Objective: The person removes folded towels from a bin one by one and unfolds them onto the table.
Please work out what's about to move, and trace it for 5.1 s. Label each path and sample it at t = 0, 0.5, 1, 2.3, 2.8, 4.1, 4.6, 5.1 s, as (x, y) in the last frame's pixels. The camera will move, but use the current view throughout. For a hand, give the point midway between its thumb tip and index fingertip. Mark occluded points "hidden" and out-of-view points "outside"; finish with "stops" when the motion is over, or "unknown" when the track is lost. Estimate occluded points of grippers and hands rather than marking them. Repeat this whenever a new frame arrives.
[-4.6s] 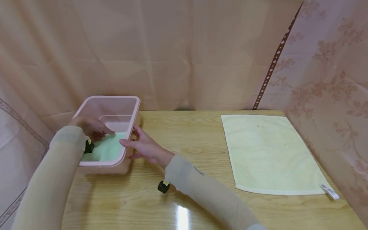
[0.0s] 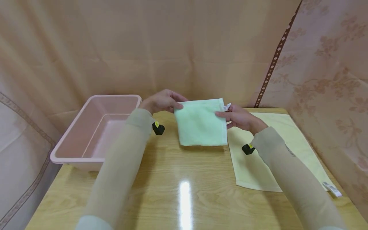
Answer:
left hand: (186, 105) (195, 103) (194, 114) (194, 127) (195, 125) (226, 132) (227, 129) (226, 128)
right hand: (216, 114) (222, 115) (222, 113) (223, 115) (223, 115) (228, 124) stops

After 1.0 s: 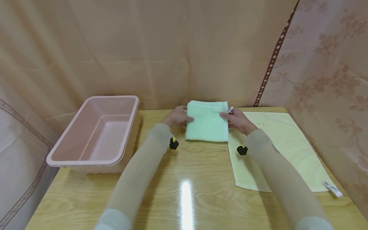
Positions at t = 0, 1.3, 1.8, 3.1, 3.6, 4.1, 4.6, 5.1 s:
left hand: (192, 114) (193, 127) (193, 125) (225, 132) (226, 129) (225, 128) (222, 124) (221, 121)
right hand: (221, 113) (222, 115) (222, 115) (227, 124) stops

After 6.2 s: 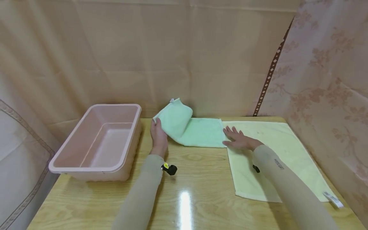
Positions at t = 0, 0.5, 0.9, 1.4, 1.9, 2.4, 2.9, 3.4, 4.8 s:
left hand: (161, 115) (147, 136) (147, 139) (152, 131) (164, 121) (164, 122) (160, 124) (159, 120) (178, 130)
right hand: (225, 135) (226, 136) (225, 135) (225, 135) (223, 124) (222, 120) (221, 120) (218, 120) (214, 122)

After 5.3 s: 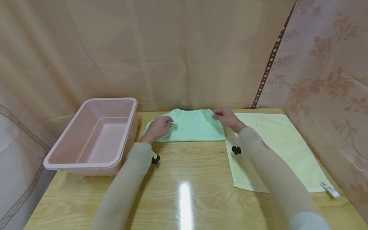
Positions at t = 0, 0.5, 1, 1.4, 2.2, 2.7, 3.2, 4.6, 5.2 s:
mint green towel: (186, 126) (185, 127) (183, 132) (183, 140) (183, 145) (184, 148) stops
left hand: (174, 124) (173, 135) (165, 148) (154, 167) (148, 181) (139, 184) (144, 185) (158, 127) (161, 123)
right hand: (212, 114) (212, 124) (217, 147) (222, 161) (226, 179) (229, 184) (230, 185) (215, 126) (214, 128)

